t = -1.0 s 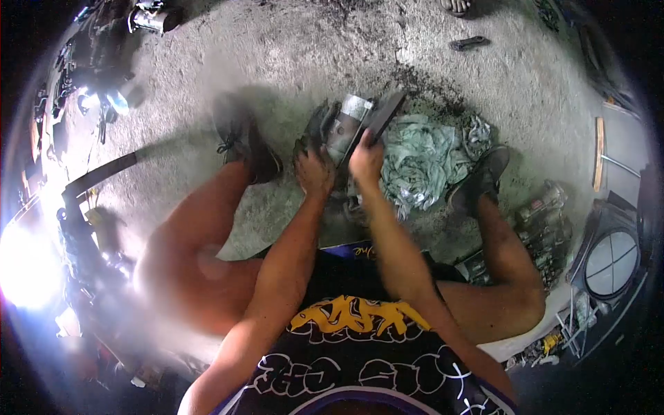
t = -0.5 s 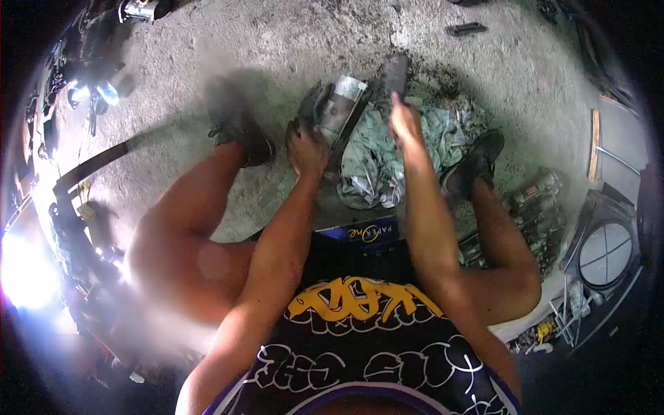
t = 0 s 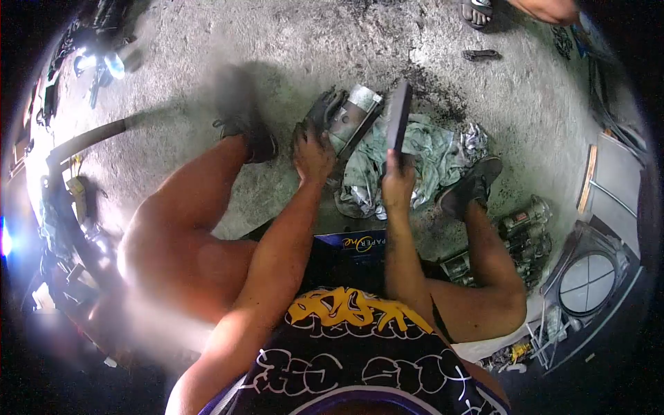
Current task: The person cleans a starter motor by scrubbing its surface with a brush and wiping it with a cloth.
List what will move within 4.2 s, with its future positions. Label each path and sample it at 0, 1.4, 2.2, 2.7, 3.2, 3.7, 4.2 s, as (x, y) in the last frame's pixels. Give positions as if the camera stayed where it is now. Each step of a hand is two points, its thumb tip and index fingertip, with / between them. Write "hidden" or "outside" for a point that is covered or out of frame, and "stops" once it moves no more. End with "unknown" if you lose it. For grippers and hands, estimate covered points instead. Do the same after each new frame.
long dark scrub brush: (398, 124) (398, 140) (388, 114) (384, 114) (398, 150) (390, 120) (393, 151)
left hand: (324, 134)/(307, 118) (324, 135)/(307, 120) (324, 136)/(309, 120) (320, 139)/(307, 124) (322, 136)/(310, 120) (323, 138)/(309, 124) (357, 118)/(327, 105)
right hand: (389, 149)/(395, 152) (397, 150)/(377, 168) (388, 125)/(360, 132) (384, 129)/(359, 129) (392, 153)/(373, 168) (392, 129)/(370, 142) (389, 165)/(375, 167)

